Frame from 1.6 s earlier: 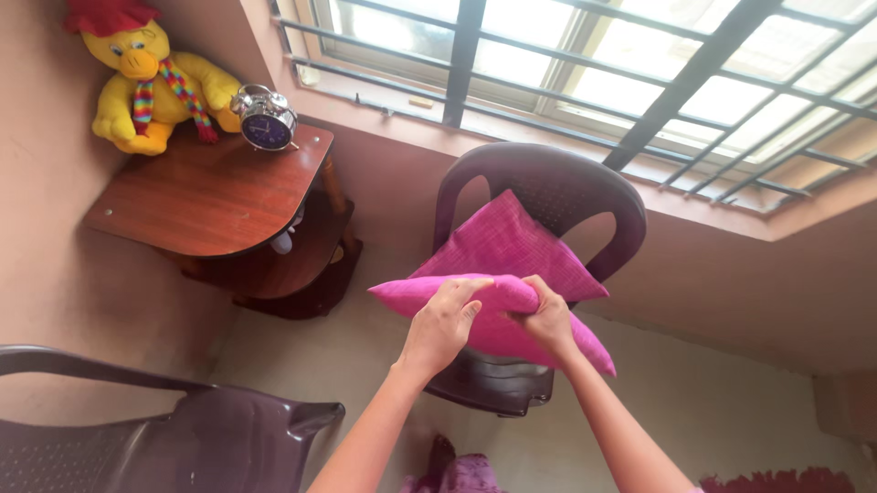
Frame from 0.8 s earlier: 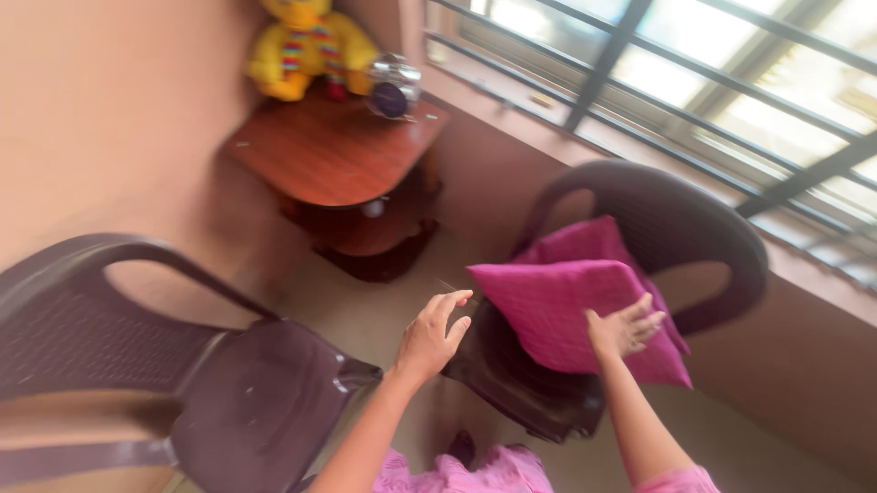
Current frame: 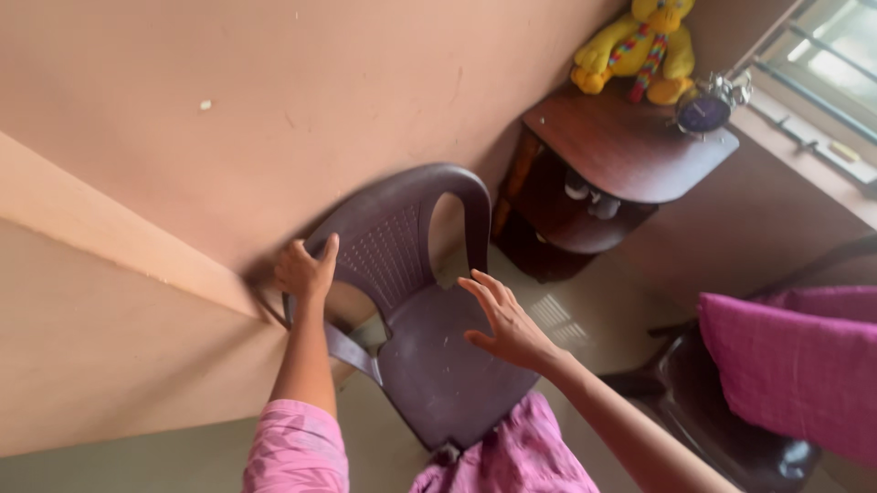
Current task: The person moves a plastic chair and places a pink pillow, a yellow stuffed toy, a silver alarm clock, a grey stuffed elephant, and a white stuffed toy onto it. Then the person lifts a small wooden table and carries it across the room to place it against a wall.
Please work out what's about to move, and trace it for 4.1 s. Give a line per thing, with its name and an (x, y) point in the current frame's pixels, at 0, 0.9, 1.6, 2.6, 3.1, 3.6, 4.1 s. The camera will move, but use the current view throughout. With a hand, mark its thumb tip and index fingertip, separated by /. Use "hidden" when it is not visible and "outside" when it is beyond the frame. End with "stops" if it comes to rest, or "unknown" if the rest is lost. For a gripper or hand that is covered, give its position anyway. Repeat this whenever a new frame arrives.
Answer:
dark purple plastic chair: (418, 308) outside outside outside outside outside outside
left hand: (338, 244)/(300, 246) (543, 407)/(498, 389) outside outside outside outside outside
right hand: (467, 338)/(464, 278) (634, 408)/(659, 371) outside outside outside outside outside

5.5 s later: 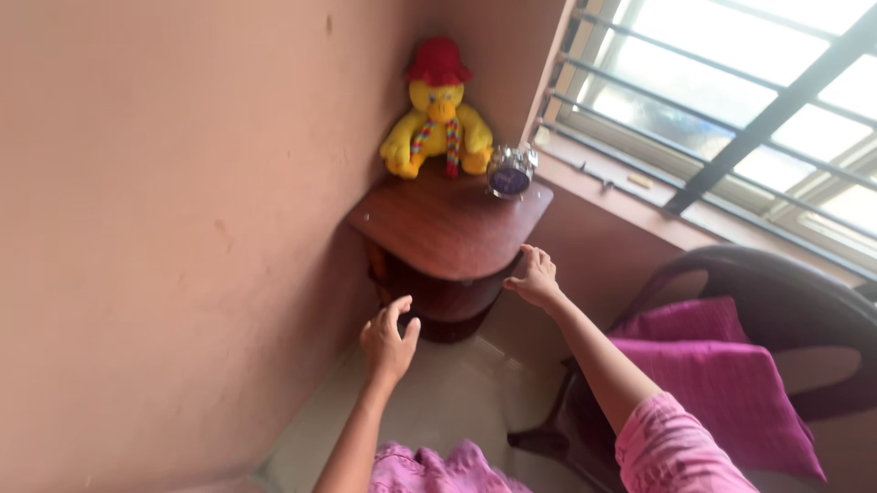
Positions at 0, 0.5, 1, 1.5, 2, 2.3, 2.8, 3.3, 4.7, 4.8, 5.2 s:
yellow stuffed duck with red hat: (437, 120) (437, 120) (442, 124) (504, 154) (654, 430) (647, 451) (651, 448) (649, 450) (645, 444) stops
silver alarm clock: (511, 173) (511, 173) (504, 164) (628, 273) outside outside (719, 461) (715, 448) (714, 436) stops
grey stuffed elephant: (460, 244) (460, 244) (460, 244) (460, 244) (460, 244) (460, 244) (460, 244) (460, 244) (550, 320) (627, 316) (788, 327)
left hand: (415, 317)/(406, 294) (451, 113)/(428, 65) (450, 100)/(442, 71) (521, 133)/(508, 83) (670, 414)/(686, 379) (661, 455)/(672, 405) (660, 473)/(682, 417) (652, 483)/(679, 426) (503, 337)/(508, 320) (577, 353)/(594, 329) (716, 352)/(711, 314)
right hand: (506, 283)/(524, 243) (508, 183)/(534, 133) (507, 175)/(518, 148) (616, 295)/(652, 293) outside outside (683, 477)/(711, 470) (678, 472)/(704, 460) (532, 366)/(581, 349) (584, 370)/(642, 366) (742, 362)/(851, 370)

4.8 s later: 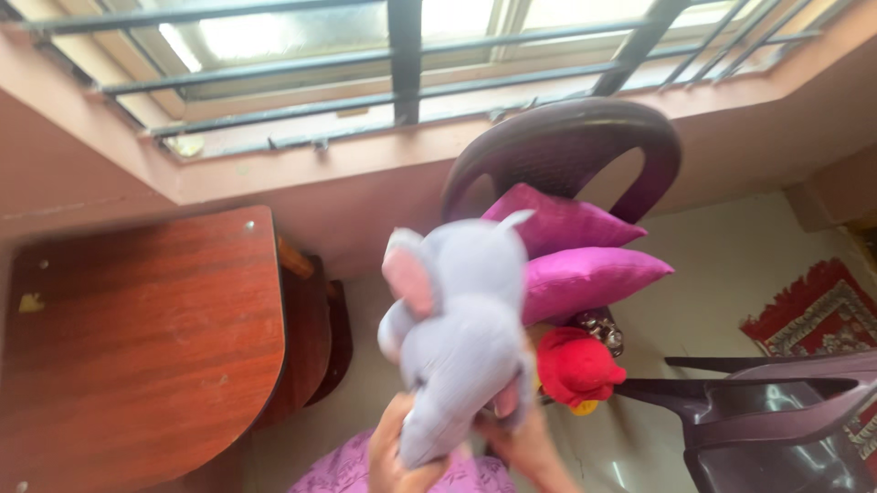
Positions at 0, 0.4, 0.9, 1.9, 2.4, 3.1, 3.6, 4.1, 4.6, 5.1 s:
grey stuffed elephant: (459, 329) (595, 206) (560, 197) stops
white and tan stuffed bear: hidden hidden hidden hidden (378, 398) (598, 347) (613, 358) (616, 326) (621, 327) (623, 335)
left hand: (443, 444)/(439, 391) (560, 304)/(529, 259) (426, 348)/(419, 324) unknown
right hand: (466, 417)/(510, 347) (582, 267)/(665, 214) (526, 286)/(555, 252) (306, 334)/(312, 322) (388, 420)/(396, 411) (546, 422)/(569, 400) (549, 417)/(560, 395) (587, 382)/(596, 369) (582, 409)/(602, 383) (606, 406)/(623, 382)

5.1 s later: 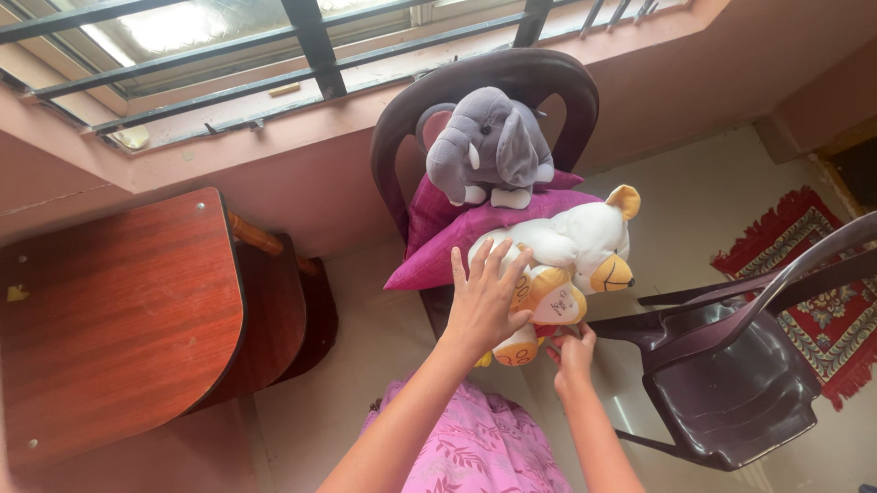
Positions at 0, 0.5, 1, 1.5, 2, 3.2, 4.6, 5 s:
small wooden corner table: (121, 322) (121, 322) (121, 322) (150, 311) (194, 344) (181, 360) outside outside
left hand: (530, 317)/(525, 249) (311, 326)/(265, 298) (125, 418)/(61, 445) (90, 415)/(75, 431) (187, 455)/(193, 456) (159, 453)/(158, 484) outside (245, 417)/(233, 425)
right hand: (557, 341)/(576, 319) (545, 324)/(590, 307) (267, 348)/(292, 320) (253, 337)/(274, 332) (308, 319)/(322, 317) (235, 278)/(272, 260) outside/(412, 476) outside

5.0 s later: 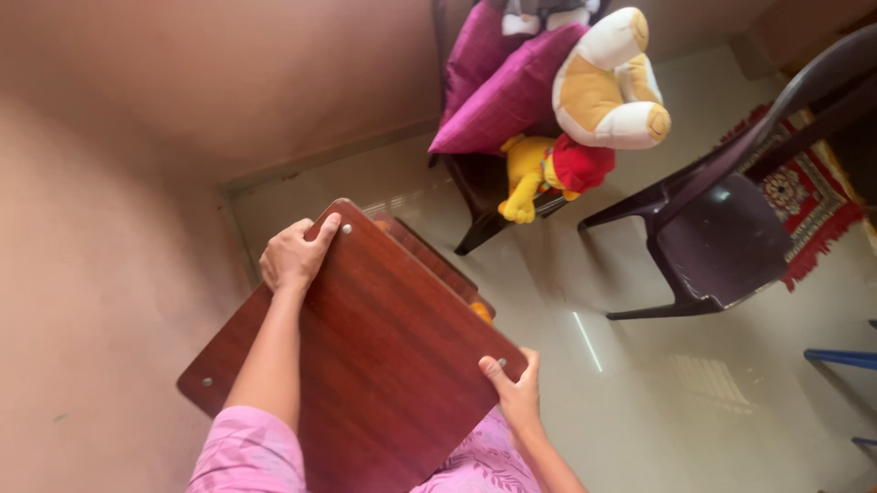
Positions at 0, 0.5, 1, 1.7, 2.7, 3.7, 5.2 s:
small wooden corner table: (359, 359) (376, 355) (421, 398) (438, 443) (436, 479) outside outside
left hand: (336, 220)/(315, 242) (369, 215)/(355, 241) (454, 253)/(443, 268) (502, 313)/(486, 325) (366, 313)/(340, 314) (663, 399)/(636, 407) outside
right hand: (485, 361)/(512, 350) (452, 284)/(471, 259) (472, 262)/(480, 257) (520, 325)/(529, 321) (563, 382)/(565, 404) outside outside

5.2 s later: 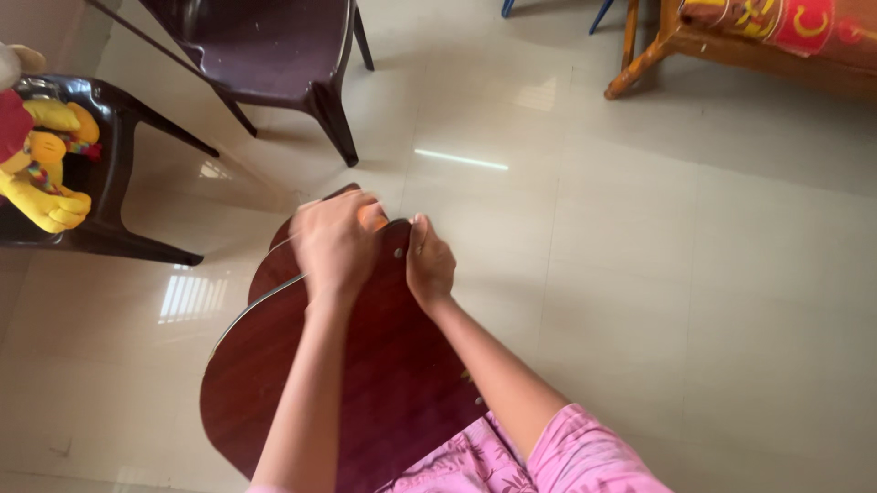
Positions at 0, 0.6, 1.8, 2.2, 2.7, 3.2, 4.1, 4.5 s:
small wooden corner table: (343, 370) (349, 357) (470, 326) (472, 317) (492, 311) (484, 309) (534, 283) (558, 256)
left hand: (365, 213)/(358, 209) (210, 367)/(222, 391) (475, 192)/(454, 221) (545, 200)/(520, 223) (584, 201)/(558, 212) (356, 240)/(341, 250) (461, 173)/(444, 183) (567, 130)/(539, 151)
right hand: (419, 221)/(410, 227) (403, 213)/(403, 223) (536, 244)/(554, 221) (545, 228)/(557, 227) (574, 229)/(579, 244) (564, 222)/(567, 233) (640, 253)/(626, 280) (677, 278)/(669, 284)

